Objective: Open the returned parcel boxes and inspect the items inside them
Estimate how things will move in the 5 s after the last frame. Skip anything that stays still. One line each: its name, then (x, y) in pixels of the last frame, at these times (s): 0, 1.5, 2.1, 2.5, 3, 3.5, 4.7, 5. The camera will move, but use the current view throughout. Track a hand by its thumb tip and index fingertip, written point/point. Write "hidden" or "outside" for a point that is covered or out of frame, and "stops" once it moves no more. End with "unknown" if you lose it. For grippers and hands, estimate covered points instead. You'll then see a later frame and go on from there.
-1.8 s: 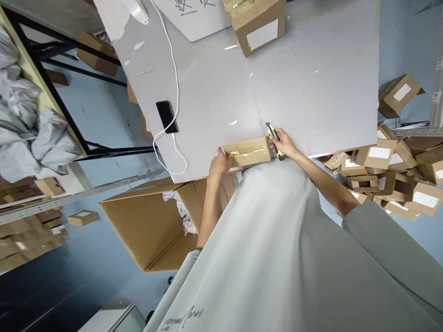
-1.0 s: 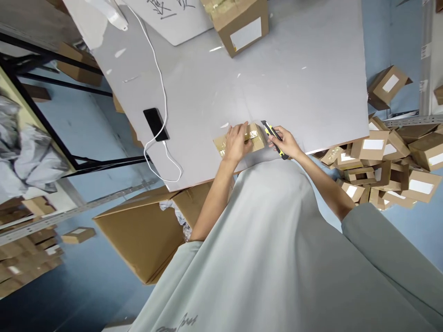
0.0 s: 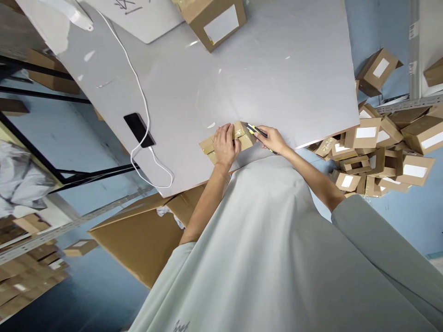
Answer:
yellow and black utility knife: (260, 134) (267, 136) (291, 120) stops
green and pink product box: hidden hidden (224, 139) (224, 139) (224, 139) (224, 139) (235, 131) (229, 137)
left hand: (240, 137)/(234, 125) (234, 128)/(232, 122) (209, 134)/(208, 129) (205, 130)/(205, 128) (205, 125)/(203, 125) (214, 152)/(196, 137) (232, 145)/(231, 132) (224, 151)/(223, 136)
right hand: (251, 132)/(251, 132) (258, 139)/(255, 138) (274, 124)/(270, 115) (248, 136)/(242, 137) (245, 143)/(252, 140) (239, 134)/(237, 127) (254, 143)/(236, 118) (254, 145)/(238, 118)

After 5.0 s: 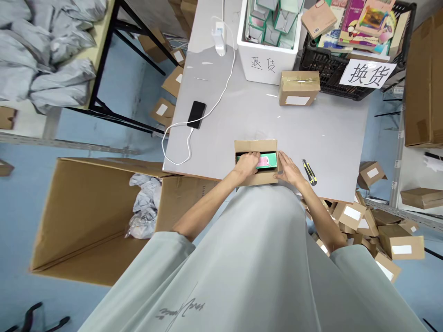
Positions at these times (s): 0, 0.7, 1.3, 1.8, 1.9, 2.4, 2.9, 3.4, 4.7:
small brown cardboard parcel box: (257, 162) (263, 173) (305, 159) (340, 166) (347, 167) stops
green and pink product box: (263, 160) (264, 149) (280, 149) (283, 156) (280, 158) (265, 157) (244, 156) (231, 155) (250, 152)
left hand: (252, 168)/(258, 158) (251, 162)/(258, 143) (267, 160)/(272, 143) (280, 163)/(275, 148) (279, 161)/(270, 144) (261, 162)/(255, 147) (243, 167)/(244, 158) (230, 168)/(231, 152) (245, 172)/(247, 153)
right hand: (275, 176)/(276, 152) (282, 167)/(281, 165) (326, 173)/(322, 177) unknown

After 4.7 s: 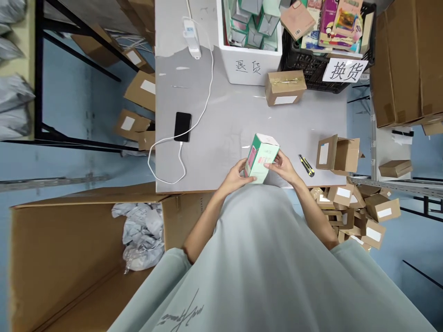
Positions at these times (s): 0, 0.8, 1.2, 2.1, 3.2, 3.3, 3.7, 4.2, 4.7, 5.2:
green and pink product box: (261, 159) (265, 159) (257, 163) (252, 165) (233, 160) (231, 160) (231, 164) stops
cream white thermos bottle: hidden (281, 152) (281, 152) (269, 159) (279, 153) (278, 154) (276, 157) (277, 163) (272, 160) (281, 162)
left hand: (257, 178)/(252, 158) (255, 173)/(253, 157) (248, 174)/(245, 161) (242, 176)/(242, 163) (238, 169)/(224, 162) (243, 162)/(232, 157) (266, 170)/(259, 158) (264, 172)/(263, 163) (273, 179)/(265, 165) (275, 181)/(276, 175)
right hand: (264, 164)/(265, 146) (287, 148)/(281, 145) (282, 153)/(278, 149) (270, 163)/(264, 160) (295, 153)/(295, 146) (295, 154)/(295, 146) (295, 148)/(289, 141) (290, 147)/(280, 147) (281, 146)/(279, 141) (286, 147)/(277, 142)

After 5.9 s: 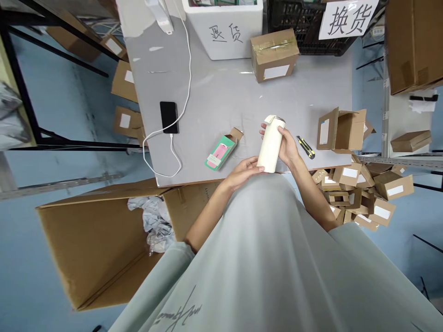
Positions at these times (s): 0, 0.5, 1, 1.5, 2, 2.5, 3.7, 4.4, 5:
green and pink product box: (221, 152) (221, 152) (221, 152) (221, 152) (221, 152) (221, 152) (223, 150) (244, 152) (244, 153)
cream white thermos bottle: (271, 145) (274, 143) (271, 142) (269, 143) (270, 143) (269, 145) (276, 139) (282, 136) (281, 132)
left hand: (266, 169)/(269, 159) (266, 170)/(270, 155) (268, 169)/(266, 151) (264, 167)/(263, 151) (267, 168)/(266, 150) (265, 169)/(261, 149) (221, 168)/(212, 157) (225, 165)/(230, 147) (227, 167)/(229, 148)
right hand: (279, 123)/(270, 121) (289, 112)/(275, 117) (285, 111)/(273, 112) (274, 117)/(270, 117) (275, 118)/(271, 117) (274, 123)/(273, 124) (294, 125)/(291, 122) (291, 124)/(288, 110) (296, 123)/(294, 116)

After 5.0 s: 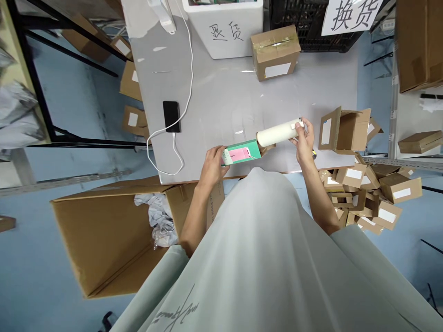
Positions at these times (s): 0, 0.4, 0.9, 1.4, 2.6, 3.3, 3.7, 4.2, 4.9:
green and pink product box: (242, 153) (245, 153) (252, 156) (253, 158) (251, 160) (249, 154) (246, 153) (250, 150) (259, 144)
cream white thermos bottle: (280, 133) (278, 140) (271, 142) (268, 142) hidden hidden hidden hidden hidden
left hand: (226, 166)/(228, 148) (233, 168)/(233, 151) (243, 172)/(242, 156) (248, 174)/(246, 158) (244, 178)/(245, 159) (241, 173)/(241, 152) (243, 170)/(241, 151) (246, 169)/(244, 148) (247, 160)/(255, 153)
right hand: (295, 123)/(294, 116) (291, 130)/(292, 124) (272, 140)/(277, 135) (266, 144)/(276, 141) (268, 148)/(270, 145) (298, 127)/(292, 130) (266, 139)/(271, 140) (271, 139)/(267, 131) (273, 124)/(267, 119)

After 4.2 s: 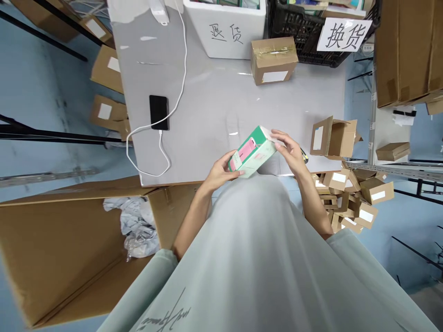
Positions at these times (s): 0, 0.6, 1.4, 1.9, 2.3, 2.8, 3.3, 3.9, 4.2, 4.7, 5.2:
green and pink product box: (252, 153) (260, 147) (256, 150) (257, 148) (257, 145) (267, 144) (295, 125) (295, 92) (279, 88) (241, 72) (201, 59)
left hand: (245, 172)/(242, 151) (247, 162)/(253, 156) (243, 170)/(253, 160) (250, 169)/(249, 152) (241, 158)/(248, 158) (255, 140)/(268, 148) (292, 127)/(280, 127) (301, 101)/(282, 103) (283, 102)/(266, 103) (240, 96)/(230, 92) (193, 81)/(192, 83)
right hand: (274, 143)/(268, 136) (275, 129)/(267, 123) (270, 134)/(262, 122) (264, 134)/(266, 123) (271, 133)/(269, 124) (278, 135)/(277, 138) (306, 110)/(304, 108) (297, 113)/(292, 101) (285, 111)/(278, 97) (247, 103)/(251, 85) (203, 88)/(214, 72)

